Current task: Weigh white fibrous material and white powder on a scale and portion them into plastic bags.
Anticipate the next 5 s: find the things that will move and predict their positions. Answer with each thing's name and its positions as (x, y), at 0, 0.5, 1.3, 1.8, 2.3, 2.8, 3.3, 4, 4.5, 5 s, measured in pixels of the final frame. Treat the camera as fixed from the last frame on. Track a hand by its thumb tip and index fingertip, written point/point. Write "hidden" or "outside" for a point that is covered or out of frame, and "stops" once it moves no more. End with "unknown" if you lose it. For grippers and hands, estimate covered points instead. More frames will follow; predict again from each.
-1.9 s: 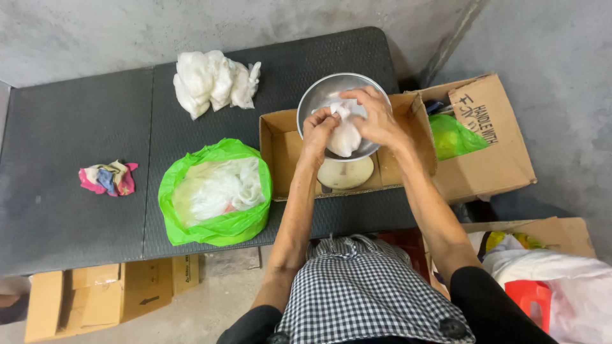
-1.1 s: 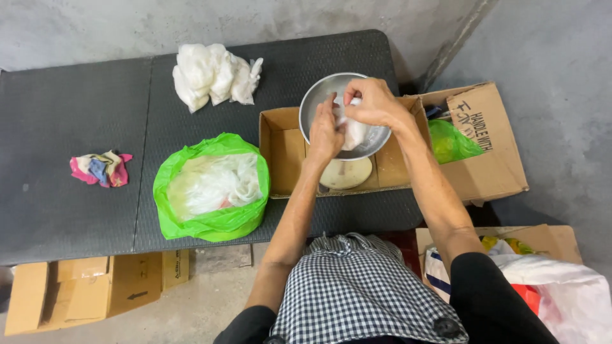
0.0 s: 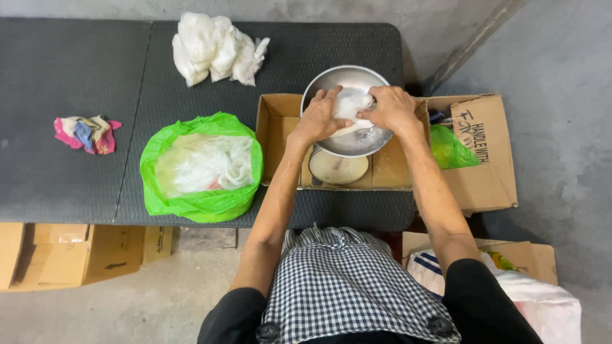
small tied bag of white powder: (351, 109) (352, 111) (218, 78) (161, 82) (151, 56) (144, 51) stops
thin translucent plastic bag: hidden hidden hidden hidden hidden hidden (140, 101) (153, 119) (138, 114) (112, 95)
left hand: (349, 122)/(339, 88) (342, 108)/(336, 94) (169, 60)/(185, 57) (115, 61)/(128, 58) (135, 50)/(133, 51) (89, 32)/(89, 35) (132, 111)/(130, 106) (133, 133)/(128, 121) (128, 121)/(131, 115) (60, 105)/(58, 98)
right hand: (358, 117)/(369, 96) (347, 94)/(351, 87) (185, 39)/(188, 37) (149, 59)/(149, 57) (139, 42)/(145, 35) (126, 21)/(124, 18) (152, 97)/(152, 95) (185, 134)/(180, 132) (136, 81)/(139, 82) (169, 70)/(171, 74)

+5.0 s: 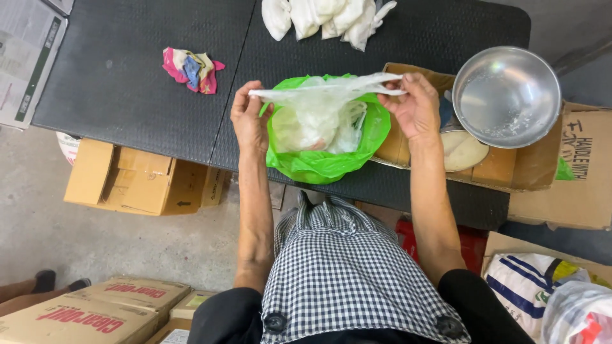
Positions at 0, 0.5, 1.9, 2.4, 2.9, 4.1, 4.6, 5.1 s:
thin translucent plastic bag: (325, 94) (316, 114) (319, 106) (363, 121) (445, 180) (466, 239) (457, 232) (463, 239)
left hand: (257, 93)/(258, 84) (278, 131)/(279, 115) (287, 79)/(295, 78) (323, 92)/(329, 94) (415, 179)/(416, 181) (441, 233)/(434, 227) (420, 186)/(426, 191) (436, 234)/(433, 228)
right hand: (407, 77)/(404, 81) (364, 128)/(375, 105) (343, 142)/(349, 108) (435, 136)/(420, 137) (520, 193)/(511, 198) (523, 236)/(517, 231) (494, 265)/(493, 254) (520, 238)/(512, 232)

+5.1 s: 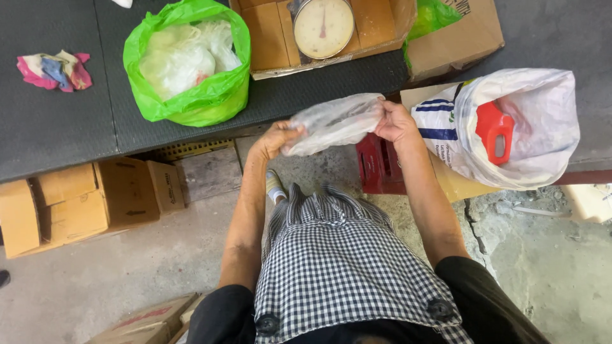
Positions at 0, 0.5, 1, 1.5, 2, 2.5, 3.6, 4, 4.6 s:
thin translucent plastic bag: (335, 123) (326, 115) (336, 113) (335, 115) (340, 95) (333, 23) outside outside outside
red plastic scoop: (494, 130) (494, 130) (494, 130) (494, 130) (494, 130) (494, 130) (494, 130) (494, 130) (523, 169)
left hand: (302, 128)/(306, 126) (278, 105)/(279, 94) (307, 124)/(303, 117) (278, 111)/(281, 103) (309, 115)/(310, 95) (286, 39)/outside outside outside (498, 120)/(504, 99)
right hand: (382, 98)/(375, 97) (371, 124)/(375, 120) (366, 108)/(376, 79) (397, 98)/(389, 87) (373, 113)/(386, 68) (380, 35)/outside outside outside (546, 194)/(555, 182)

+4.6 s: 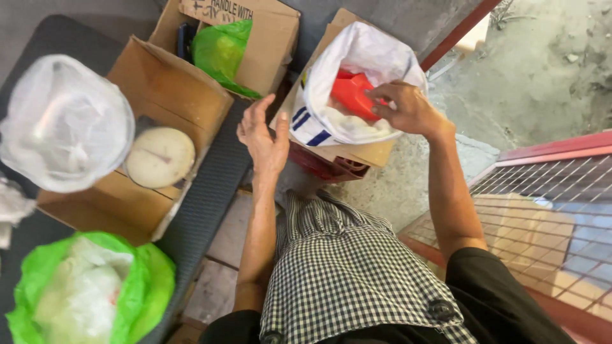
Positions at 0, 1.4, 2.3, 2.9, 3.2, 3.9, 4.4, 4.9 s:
red plastic scoop: (356, 95) (377, 75) (364, 89) (344, 92) (329, 81) (335, 73) (329, 98) (330, 106)
left hand: (284, 113)/(270, 96) (333, 126)/(300, 106) (334, 135)/(307, 130) (330, 127)/(303, 117) (329, 124)/(303, 113) (329, 129)/(304, 117) (332, 124)/(306, 116) (294, 142)/(284, 143)
right hand: (376, 111)/(373, 95) (385, 67)/(378, 52) (370, 84)/(360, 82) (361, 98)/(349, 94) (343, 95)/(342, 94) (343, 77)/(339, 76) (344, 95)/(337, 87) (343, 105)/(338, 97)

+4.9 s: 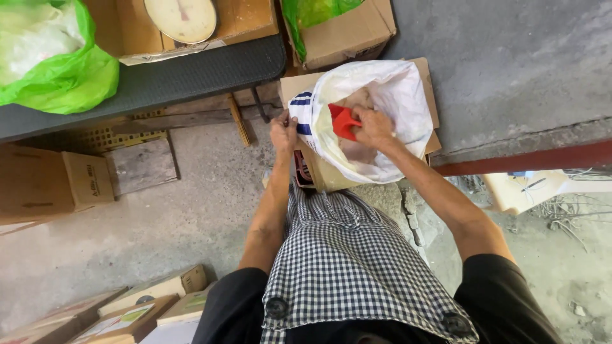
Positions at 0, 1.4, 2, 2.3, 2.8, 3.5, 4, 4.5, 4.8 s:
red plastic scoop: (345, 122) (389, 138) (414, 132) (412, 131) (384, 118) (261, 41) outside outside outside
left hand: (294, 118)/(286, 112) (342, 100)/(333, 86) (346, 122)/(345, 118) (347, 146)/(358, 125) (303, 133)/(291, 111) (219, 111)/(200, 93) (171, 30)/(150, 9) outside outside
right hand: (351, 128)/(354, 119) (404, 152)/(416, 148) (430, 144)/(442, 141) (427, 144)/(439, 139) (398, 130)/(412, 129) (285, 48)/(293, 34) outside outside outside

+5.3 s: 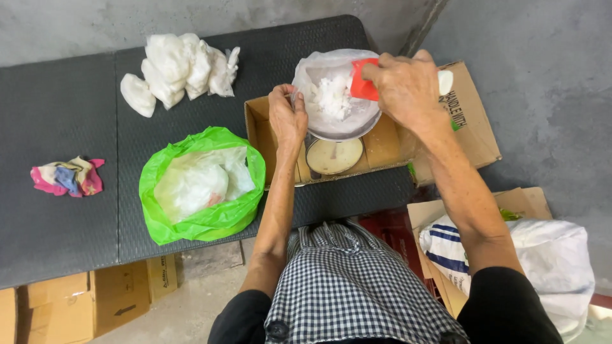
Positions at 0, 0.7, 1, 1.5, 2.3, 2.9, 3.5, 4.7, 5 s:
thin translucent plastic bag: (335, 93) (333, 93) (337, 92) (365, 92) (365, 92) (365, 92) hidden hidden hidden
red plastic scoop: (366, 79) (358, 84) (371, 95) (503, 184) (535, 299) (524, 272) (519, 291) (532, 294) (560, 316)
left hand: (298, 94)/(291, 89) (301, 97)/(297, 93) (312, 97)/(300, 80) (404, 153)/(402, 137) (502, 285)/(503, 264) (489, 285)/(494, 251) (467, 281)/(458, 255) (523, 286)/(521, 270) (520, 285)/(522, 273)
right hand: (380, 80)/(368, 80) (379, 81)/(371, 76) (393, 99)/(391, 87) (519, 213)/(541, 220) (535, 318)/(558, 318) (528, 285)/(535, 283) (537, 303)/(535, 294) (539, 305)/(551, 296) (573, 338)/(587, 329)

